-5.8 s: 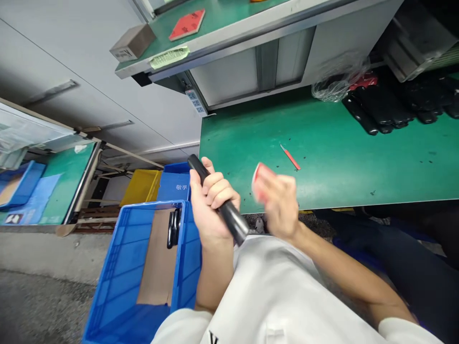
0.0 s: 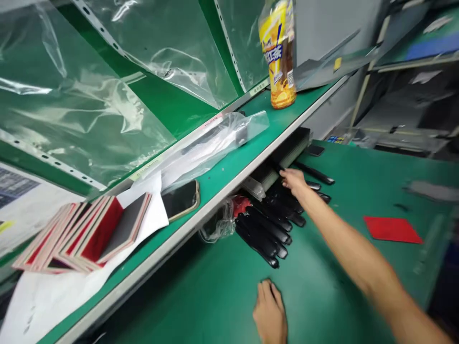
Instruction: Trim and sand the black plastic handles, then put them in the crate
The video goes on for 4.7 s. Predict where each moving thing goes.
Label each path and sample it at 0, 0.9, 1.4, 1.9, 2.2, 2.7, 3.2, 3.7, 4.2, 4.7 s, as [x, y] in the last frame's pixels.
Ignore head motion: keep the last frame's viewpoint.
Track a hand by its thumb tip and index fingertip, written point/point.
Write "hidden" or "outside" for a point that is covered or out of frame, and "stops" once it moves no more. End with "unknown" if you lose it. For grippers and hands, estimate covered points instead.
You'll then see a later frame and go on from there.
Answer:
left hand: [271, 291]/[274, 290] outside outside unknown

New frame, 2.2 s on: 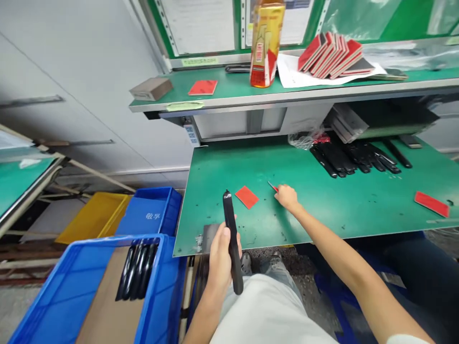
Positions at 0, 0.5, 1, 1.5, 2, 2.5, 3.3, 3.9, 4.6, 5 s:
black plastic handle: [233, 243] [249, 243] [252, 249] [265, 236] [249, 215] [249, 213] [252, 216] [251, 227] [265, 243] [270, 247]
red-handled trimming knife: [276, 189] [297, 219] [301, 265] [319, 287] [281, 268] [284, 283] [297, 261] [306, 270] [309, 283] [314, 272]
left hand: [225, 226]/[231, 218] [248, 255]/[247, 233] [252, 261]/[251, 241] [262, 237]/[282, 237] [241, 210]/[254, 204] [240, 206]/[256, 199] [246, 207]/[261, 203] [244, 207]/[258, 207] [273, 265]/[287, 256] [277, 283]/[291, 264]
right hand: [267, 185]/[270, 183] [273, 221]/[268, 224] [289, 250]/[288, 262] [302, 279]/[298, 262] [270, 274]/[262, 251] [284, 280]/[262, 273] [248, 300]/[273, 271] [256, 290]/[278, 281] [308, 284]/[285, 280] [280, 324]/[298, 291]

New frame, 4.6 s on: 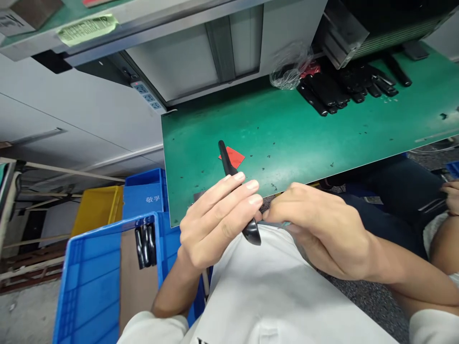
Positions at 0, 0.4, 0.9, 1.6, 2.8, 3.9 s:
black plastic handle: [237, 189] [243, 192] [244, 194] [251, 201] [255, 213] [268, 229]
red-handled trimming knife: [298, 221] [304, 210] [309, 209] [310, 200] [316, 207] [321, 214]
left hand: [251, 212]/[262, 197] [256, 229]/[268, 205] [255, 225]/[266, 206] [262, 218]/[272, 194] [260, 226]/[272, 201] [276, 248]/[274, 200]
right hand: [290, 222]/[263, 224] [257, 270]/[282, 231] [255, 265]/[283, 231] [257, 251]/[282, 216] [256, 251]/[294, 233] [264, 240]/[296, 237]

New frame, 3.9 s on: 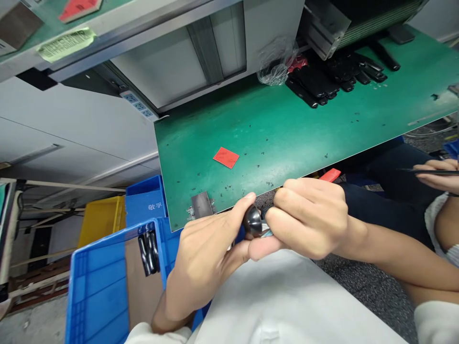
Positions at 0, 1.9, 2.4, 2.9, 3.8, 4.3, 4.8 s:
black plastic handle: [251, 223] [241, 237] [237, 234] [233, 230] [235, 234] [234, 231] [230, 219]
red-handled trimming knife: [301, 203] [282, 180] [283, 185] [273, 175] [277, 182] [275, 192] [268, 203]
left hand: [262, 241]/[255, 193] [223, 207]/[236, 179] unknown
right hand: [247, 233]/[280, 228] [233, 240]/[266, 203] [238, 229]/[268, 207] [231, 234]/[259, 197] [233, 227]/[263, 204] [232, 231]/[261, 213] [226, 248]/[256, 224]

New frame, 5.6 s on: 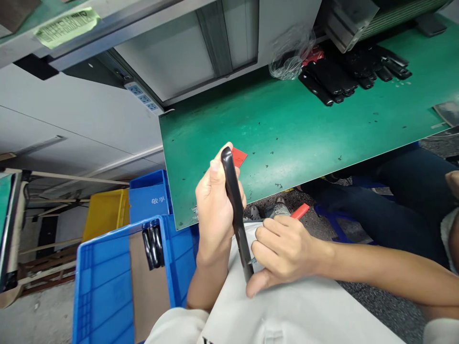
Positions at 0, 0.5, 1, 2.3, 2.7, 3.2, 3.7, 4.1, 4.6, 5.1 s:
black plastic handle: [238, 216] [225, 202] [224, 184] [236, 202] [237, 201] [235, 200] [236, 202] [233, 208] [234, 214] [245, 219]
red-handled trimming knife: [278, 235] [274, 238] [277, 230] [296, 218] [306, 220] [308, 214] [315, 224] [314, 224] [320, 223] [318, 229]
left hand: [218, 154]/[233, 146] [195, 146]/[211, 143] unknown
right hand: [239, 296]/[270, 260] [238, 258]/[264, 255] [255, 229]/[254, 221] [255, 280]/[283, 239] [258, 266]/[287, 242] [267, 270]/[295, 235] [266, 274]/[300, 245] [271, 264]/[302, 242] [273, 267]/[303, 241] [281, 282]/[301, 247]

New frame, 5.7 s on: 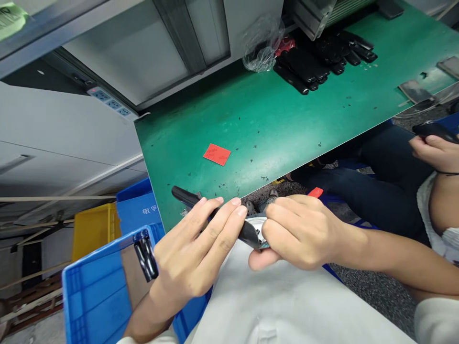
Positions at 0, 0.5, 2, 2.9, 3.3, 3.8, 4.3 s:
black plastic handle: [217, 217] [227, 228] [238, 231] [234, 238] [234, 239] [235, 242] [234, 238]
red-handled trimming knife: [290, 219] [291, 208] [293, 203] [279, 189] [280, 188] [290, 191] [290, 186]
left hand: [226, 229]/[241, 211] [237, 240]/[238, 210] [243, 248]/[244, 212] [233, 222]/[240, 185] [234, 220]/[240, 185] [237, 220]/[242, 186] [239, 216]/[245, 182]
right hand: [249, 266]/[279, 242] [253, 269]/[281, 229] [245, 244]/[282, 224] [238, 245]/[262, 206] [232, 231]/[264, 201] [234, 231]/[276, 211] [234, 227]/[278, 206]

